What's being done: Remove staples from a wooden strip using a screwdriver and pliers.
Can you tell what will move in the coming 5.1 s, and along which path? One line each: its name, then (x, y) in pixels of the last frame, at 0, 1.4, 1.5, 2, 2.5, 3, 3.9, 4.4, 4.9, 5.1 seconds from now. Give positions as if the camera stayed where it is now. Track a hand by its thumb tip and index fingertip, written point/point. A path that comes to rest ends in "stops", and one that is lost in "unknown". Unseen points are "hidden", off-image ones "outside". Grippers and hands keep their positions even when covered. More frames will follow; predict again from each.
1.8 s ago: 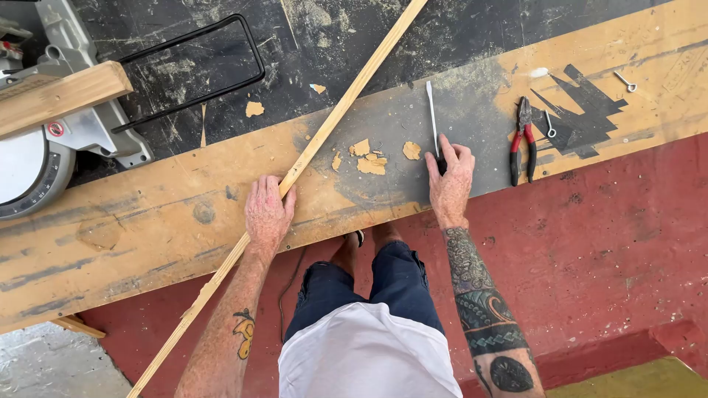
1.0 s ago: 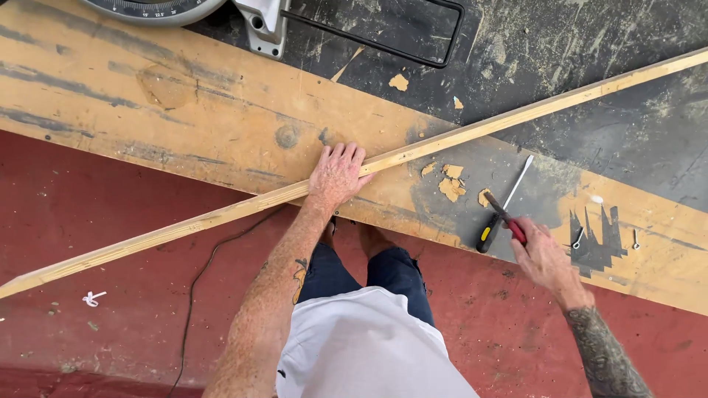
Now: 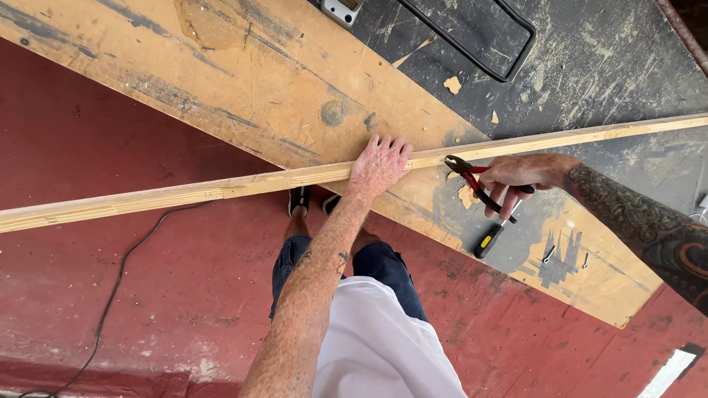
long wooden strip: (371, 167) (387, 166) (385, 160) (346, 138) (346, 138) (346, 138) (346, 138) (346, 138) (330, 157) (355, 149)
red and black pliers: (479, 184) (573, 249) (551, 251) (500, 224) (543, 258) (534, 255) (522, 259) (521, 299) hidden hidden
left hand: (408, 170)/(403, 153) (399, 172)/(395, 153) (400, 168)/(395, 149) (428, 211)/(430, 183) (478, 205)/(489, 187) (484, 208)/(473, 205) (307, 233)/(304, 226) (134, 253)/(111, 244) (18, 232)/(16, 218) (88, 214)/(84, 194)
right hand: (483, 188)/(477, 204) (567, 258)/(582, 276) (547, 258)/(546, 273) (468, 226)/(465, 235) (502, 255)/(499, 267) (501, 257)/(482, 249) (494, 256)/(516, 261) (380, 216)/(379, 183) (387, 177)/(383, 164) (435, 164)/(431, 149)

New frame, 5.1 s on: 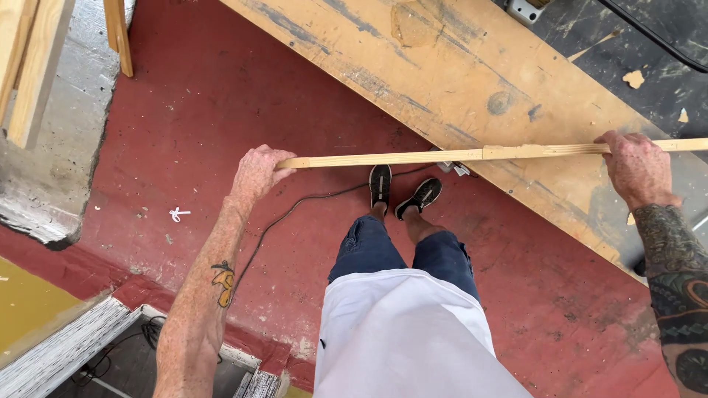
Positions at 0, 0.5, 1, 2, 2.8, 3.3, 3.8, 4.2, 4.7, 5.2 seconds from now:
long wooden strip: (487, 154) (512, 135) (541, 132) (506, 128) (507, 142) (483, 146) (486, 140) stops
flathead screwdriver with black and yellow handle: (697, 227) (697, 227) (697, 227) (597, 222) (444, 177) (445, 176) (437, 174) (441, 168) (439, 172) (433, 166)
red and black pliers: hidden hidden (697, 270) (675, 283) stops
left hand: (293, 171)/(293, 156) (333, 143)/(334, 131) (343, 134)/(339, 121) (342, 150)/(318, 107) (423, 145)/(423, 111) (422, 144)/(422, 115) (420, 142)/(417, 115) stops
right hand: (605, 157)/(601, 142) (650, 127)/(637, 109) (681, 263)/(702, 267) (584, 241)/(594, 239) (439, 203)/(446, 181) (443, 195)/(448, 178) (430, 195)/(439, 174) (436, 187)/(442, 168) (435, 197)/(438, 176) (423, 185)/(435, 165)

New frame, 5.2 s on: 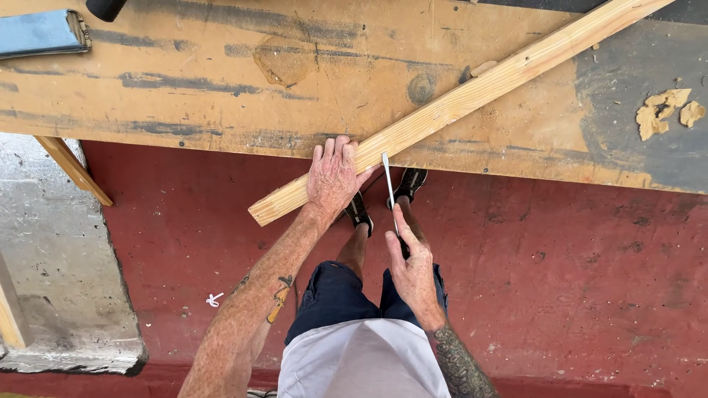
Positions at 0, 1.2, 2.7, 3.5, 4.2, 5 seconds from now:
long wooden strip: (459, 102) (467, 100) (444, 113) (443, 108) (458, 98) (426, 95)
flathead screwdriver with black and yellow handle: (393, 202) (416, 198) (409, 194) (400, 191) (391, 184) (493, 200)
left hand: (375, 168)/(355, 149) (390, 168)/(354, 152) (387, 167)/(351, 154) (389, 168)/(353, 152) (377, 174)/(353, 149) (395, 177)/(393, 175)
right hand: (391, 229)/(395, 199) (428, 221)/(420, 203) (419, 226)/(414, 199) (400, 214)/(400, 186) (389, 196)/(388, 202) (488, 220)/(480, 234)

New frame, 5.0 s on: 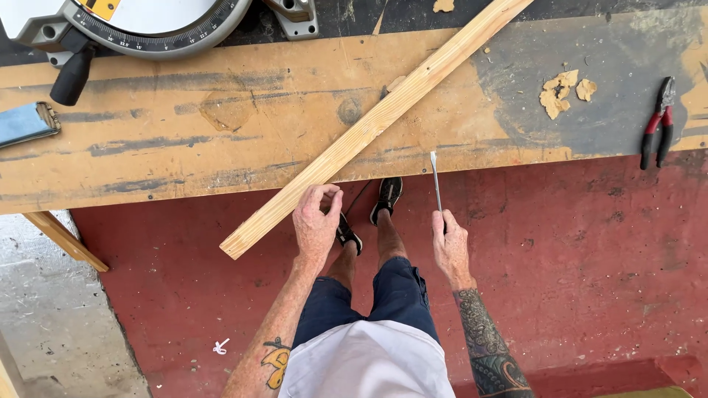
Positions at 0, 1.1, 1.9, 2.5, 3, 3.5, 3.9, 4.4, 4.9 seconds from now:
long wooden strip: (374, 122) (374, 122) (401, 116) (406, 120) (390, 125) (396, 127) (398, 127) (393, 124) (402, 128)
flathead screwdriver with black and yellow handle: (438, 197) (495, 210) (399, 167) (395, 169) (382, 182) (375, 187) (369, 189) (386, 190) (384, 178)
left hand: (341, 193)/(338, 191) (510, 105)/(526, 95) (367, 152)/(346, 133) (368, 153)/(344, 139) (354, 168)/(332, 152) (353, 174)/(330, 159) (353, 174)/(328, 159) (355, 172)/(330, 154) (361, 168)/(333, 160)
right hand: (437, 215)/(435, 230) (494, 225)/(489, 243) (412, 196)/(402, 171) (408, 196)/(398, 171) (395, 209)/(387, 186) (388, 215)/(379, 190) (371, 202)/(376, 208) (392, 208)/(389, 197) (392, 198)/(391, 182)

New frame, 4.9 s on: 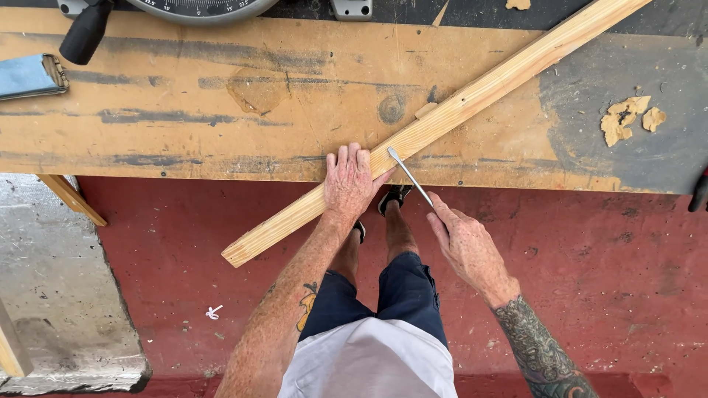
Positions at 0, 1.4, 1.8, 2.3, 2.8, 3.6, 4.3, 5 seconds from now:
long wooden strip: (434, 125) (445, 118) (430, 128) (439, 120) (442, 117) (421, 126) (450, 110) (468, 104)
flathead screwdriver with black and yellow handle: (421, 190) (405, 188) (413, 185) (413, 183) (408, 183) (455, 193) (555, 144) (555, 144)
red and black pliers: (700, 191) (700, 191) (700, 191) (700, 191) (700, 191) (700, 191) (700, 191) (505, 193)
left hand: (393, 172)/(365, 159) (391, 175)/(366, 164) (394, 175)/(365, 164) (393, 174)/(366, 163) (389, 176)/(362, 161) (389, 176)/(364, 153) (384, 170)/(382, 165) (386, 178)/(357, 136)
right hand: (428, 215)/(427, 195) (409, 222)/(407, 192) (421, 218)/(415, 191) (422, 217)/(415, 186) (418, 214)/(411, 184) (448, 224)/(456, 195) (685, 138)/outside (488, 198)/(508, 210)

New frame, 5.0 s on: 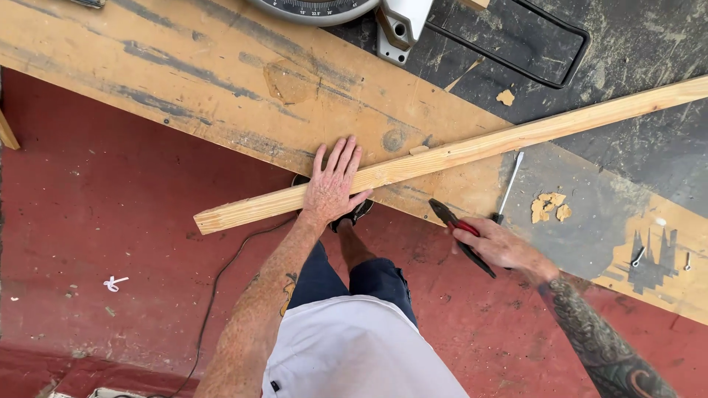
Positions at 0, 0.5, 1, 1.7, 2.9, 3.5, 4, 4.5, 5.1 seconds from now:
long wooden strip: (451, 155) (392, 152) (383, 150) (400, 153) (504, 156) (544, 167) (544, 167) (544, 167) (421, 167)
flathead screwdriver with black and yellow handle: (507, 197) (507, 197) (507, 197) (507, 197) (507, 197) (507, 197) (507, 197) (507, 197) (511, 228)
red and black pliers: (462, 230) (404, 195) (407, 192) (408, 200) (549, 256) (570, 251) (568, 263) (608, 234) (577, 250)
left hand: (371, 191)/(360, 149) (371, 191)/(361, 147) (372, 191)/(364, 149) (373, 192)/(366, 151) (365, 192)/(363, 152) (480, 223)/(470, 211) (545, 207)/(545, 202) (366, 194)/(352, 163) (247, 214)/(227, 198)
right hand: (450, 230)/(460, 244) (392, 191)/(406, 208) (385, 196)/(395, 207) (397, 199)/(404, 215) (529, 244)/(533, 268) (553, 243)/(544, 259) (561, 258)/(549, 273) (588, 237)/(605, 234) (506, 245)/(513, 239)

